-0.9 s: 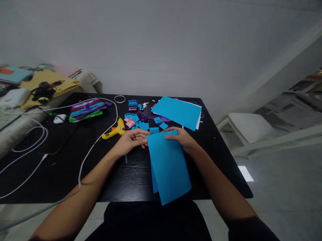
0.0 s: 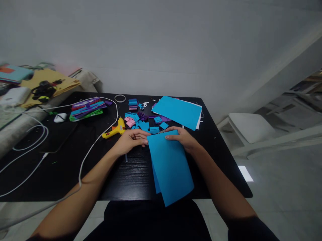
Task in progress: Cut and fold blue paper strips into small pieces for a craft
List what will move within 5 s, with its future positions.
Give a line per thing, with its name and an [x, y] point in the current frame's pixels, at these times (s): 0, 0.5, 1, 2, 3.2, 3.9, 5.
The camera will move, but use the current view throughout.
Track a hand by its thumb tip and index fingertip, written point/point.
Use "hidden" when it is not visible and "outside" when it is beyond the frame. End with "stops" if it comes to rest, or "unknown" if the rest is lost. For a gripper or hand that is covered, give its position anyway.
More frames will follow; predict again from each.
folded blue paper sheet: [171, 165] [171, 166] [171, 166] [146, 167] [146, 169] [144, 169] [148, 155]
left hand: [149, 142]/[151, 136] [149, 143]/[151, 136] [149, 143]/[151, 136] [152, 139]/[151, 134] [152, 139]/[153, 135] [150, 137]/[143, 144] [142, 128]/[139, 136]
right hand: [164, 137]/[164, 131] [164, 138]/[164, 132] [164, 138]/[165, 132] [158, 138]/[154, 132] [157, 138]/[154, 134] [158, 146]/[157, 136] [167, 127]/[167, 127]

